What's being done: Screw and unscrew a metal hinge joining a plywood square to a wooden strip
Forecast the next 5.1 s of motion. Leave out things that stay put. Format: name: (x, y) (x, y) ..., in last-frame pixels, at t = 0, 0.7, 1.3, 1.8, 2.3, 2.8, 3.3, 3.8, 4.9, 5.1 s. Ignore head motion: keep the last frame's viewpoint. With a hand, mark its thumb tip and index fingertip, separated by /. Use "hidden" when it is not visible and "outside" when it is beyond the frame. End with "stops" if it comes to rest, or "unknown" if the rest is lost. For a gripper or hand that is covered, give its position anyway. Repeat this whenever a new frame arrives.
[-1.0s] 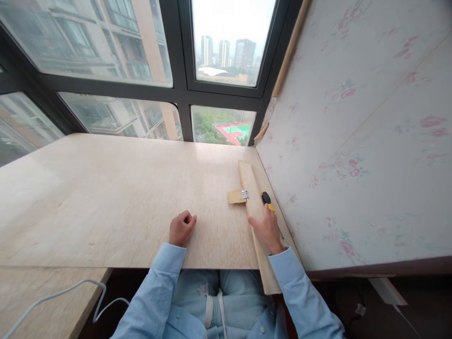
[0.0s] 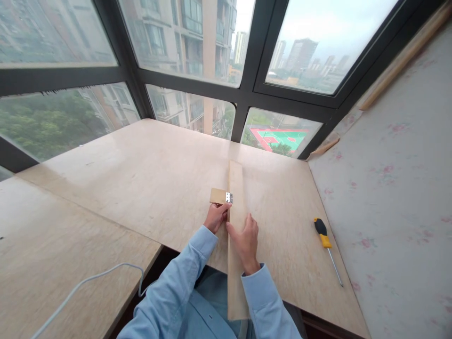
wooden strip with hinged plywood square: (237, 220) (236, 222) (236, 225) (235, 226) (236, 226) (236, 227) (236, 227) (235, 227) stops
yellow and black screwdriver: (326, 242) (326, 242) (326, 242) (326, 242) (326, 242) (326, 242) (326, 242) (326, 242) (325, 226) (323, 229)
right hand: (229, 223)/(247, 212) (231, 224)/(245, 214) (238, 198)/(236, 192) (228, 193)/(227, 197) (228, 194)/(227, 196) (228, 195)/(228, 197) (227, 194)/(228, 196) (227, 193)/(227, 196) (321, 224)/(321, 218) (316, 230)/(321, 226)

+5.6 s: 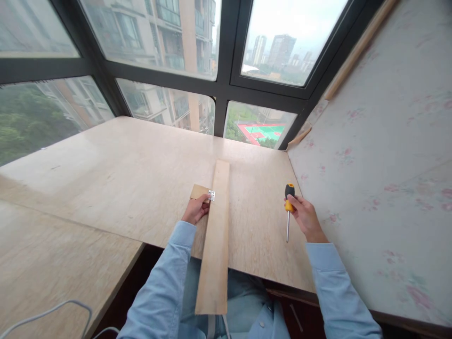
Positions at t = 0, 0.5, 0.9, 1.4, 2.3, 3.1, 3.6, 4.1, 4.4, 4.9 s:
yellow and black screwdriver: (289, 205) (239, 171) (227, 170) (225, 173) (224, 174) (219, 180) (218, 179) (228, 174) stops
right hand: (287, 195)/(285, 198) (238, 166)/(242, 163) (226, 171)/(230, 166) (224, 175)/(228, 168) (224, 175)/(229, 166) (218, 185)/(221, 174) (218, 186)/(219, 171) (227, 171)/(232, 163) (229, 172)/(236, 156) (227, 174)/(232, 159)

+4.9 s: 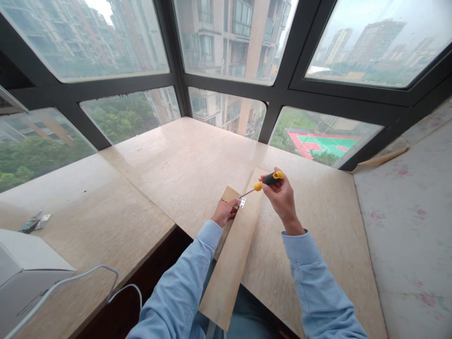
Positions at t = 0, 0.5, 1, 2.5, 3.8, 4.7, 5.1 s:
yellow and black screwdriver: (261, 185) (261, 186) (262, 186) (263, 185) (264, 186) (273, 208) (272, 210)
right hand: (263, 184)/(272, 169) (260, 184)/(268, 173) (258, 185)/(269, 177) (262, 184)/(272, 172) (264, 188)/(275, 169) (270, 203)/(275, 194) (266, 206)/(272, 199)

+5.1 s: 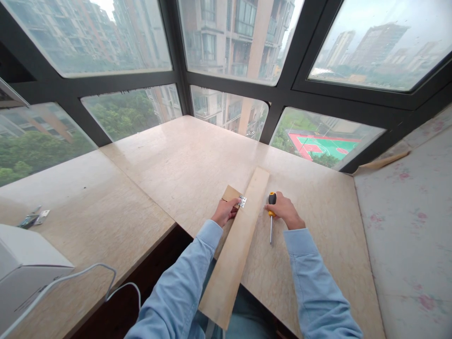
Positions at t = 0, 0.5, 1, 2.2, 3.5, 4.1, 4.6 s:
yellow and black screwdriver: (272, 210) (269, 200) stops
right hand: (266, 206)/(272, 199) (242, 192)/(242, 193) (241, 196)/(242, 199) (240, 195)/(243, 195) (242, 197)/(241, 196) (243, 198)/(242, 199) (240, 196)/(240, 193)

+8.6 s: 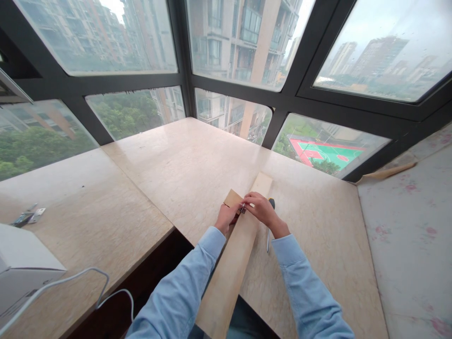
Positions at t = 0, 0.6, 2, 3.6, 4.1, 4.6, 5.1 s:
small metal screw: hidden hidden (247, 198) (205, 185) (195, 186) stops
right hand: (244, 204)/(241, 206) (244, 203)/(243, 204) (250, 197)/(248, 198) (210, 182)/(206, 183) (210, 185)/(206, 185) (240, 187)/(237, 186) (241, 210)/(239, 211)

